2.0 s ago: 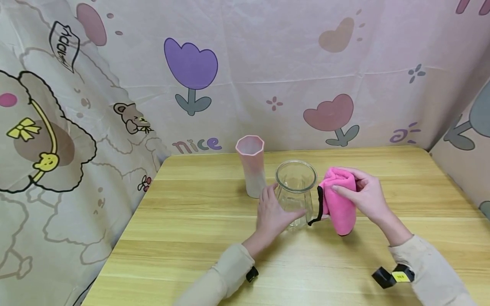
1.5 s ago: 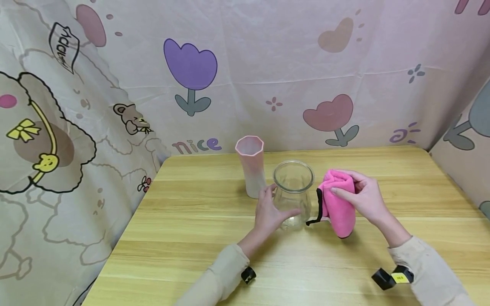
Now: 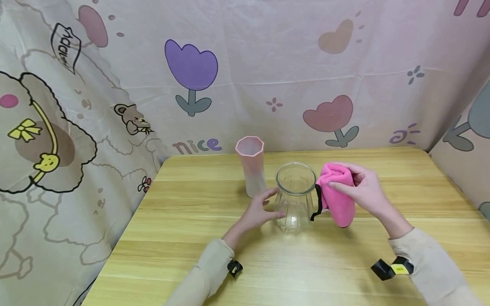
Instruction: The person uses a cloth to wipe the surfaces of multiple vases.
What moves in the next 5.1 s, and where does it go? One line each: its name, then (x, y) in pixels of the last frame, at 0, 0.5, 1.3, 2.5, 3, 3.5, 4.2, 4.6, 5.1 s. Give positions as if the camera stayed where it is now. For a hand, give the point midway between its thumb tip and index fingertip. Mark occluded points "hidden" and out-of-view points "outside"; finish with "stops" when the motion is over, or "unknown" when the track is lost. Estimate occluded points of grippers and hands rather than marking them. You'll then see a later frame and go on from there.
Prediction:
pink cloth: (337, 194) (331, 202) (338, 227) (334, 200) (332, 202) (332, 217) (339, 230) (334, 215) (336, 200)
right hand: (328, 175) (319, 183) (312, 213) (323, 179) (320, 182) (312, 199) (313, 214) (313, 197) (328, 179)

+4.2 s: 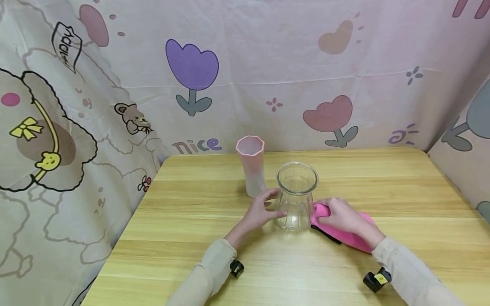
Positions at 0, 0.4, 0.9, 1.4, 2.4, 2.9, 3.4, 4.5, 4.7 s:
pink cloth: (339, 229) (334, 214) (336, 199) (339, 201) (339, 206) (336, 207) (330, 190) (327, 215) (333, 223)
right hand: (313, 213) (313, 197) (329, 179) (333, 179) (331, 185) (328, 187) (318, 175) (307, 199) (308, 206)

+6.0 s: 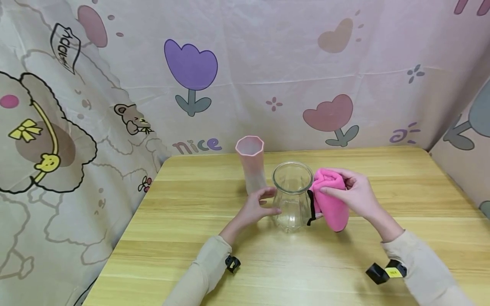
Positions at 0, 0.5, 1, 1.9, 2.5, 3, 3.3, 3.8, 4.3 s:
clear glass vase: (291, 198) (291, 197) (291, 198) (292, 198) (291, 197) (292, 197) (291, 197) (298, 190) (304, 181)
pink cloth: (330, 200) (327, 202) (326, 215) (335, 230) (327, 214) (328, 202) (338, 201) (349, 204) (349, 204)
left hand: (274, 201) (274, 201) (274, 201) (275, 201) (274, 201) (275, 200) (275, 201) (282, 194) (290, 184)
right hand: (321, 180) (314, 184) (308, 196) (309, 215) (309, 196) (319, 182) (334, 177) (346, 180) (349, 181)

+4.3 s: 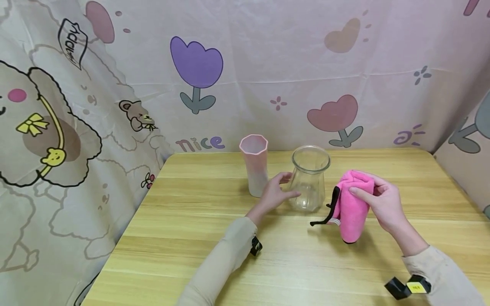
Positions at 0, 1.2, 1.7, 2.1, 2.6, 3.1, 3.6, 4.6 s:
clear glass vase: (308, 180) (316, 164) stops
pink and white vase: (256, 166) (256, 166) (256, 166) (256, 166) (256, 166) (257, 166) (266, 174) (287, 192)
pink cloth: (353, 205) (345, 209) (344, 209) (349, 209) (351, 211) (351, 212) (348, 210) (337, 208)
left hand: (294, 184) (303, 169) (293, 185) (270, 185) (243, 171) (251, 168) (259, 176) (279, 195)
right hand: (353, 182) (343, 185) (341, 186) (346, 186) (349, 188) (347, 188) (348, 188) (332, 186)

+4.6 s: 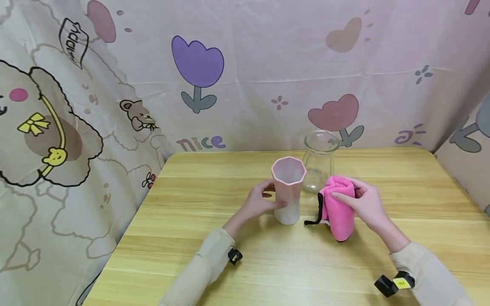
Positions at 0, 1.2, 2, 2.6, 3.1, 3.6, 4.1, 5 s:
pink cloth: (338, 207) (316, 209) (324, 226) (318, 211) (321, 191) (318, 209) (324, 225) (318, 208)
right hand: (333, 186) (301, 192) (295, 212) (302, 192) (313, 174) (301, 193) (295, 209) (303, 189)

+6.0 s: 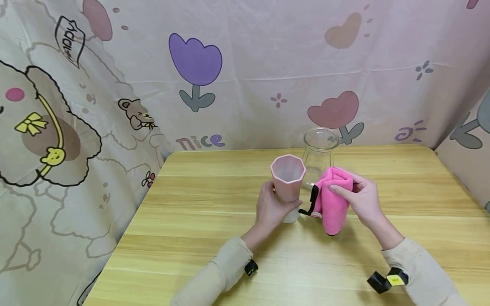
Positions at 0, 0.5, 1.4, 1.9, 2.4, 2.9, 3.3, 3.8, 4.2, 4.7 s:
pink cloth: (333, 200) (334, 200) (329, 200) (315, 183) (311, 196) (315, 215) (322, 222) (320, 221) (311, 203) (314, 189)
left hand: (286, 194) (285, 195) (276, 192) stops
right hand: (330, 178) (330, 178) (325, 178) (304, 168) (297, 179) (291, 199) (292, 209) (293, 206) (300, 184) (305, 171)

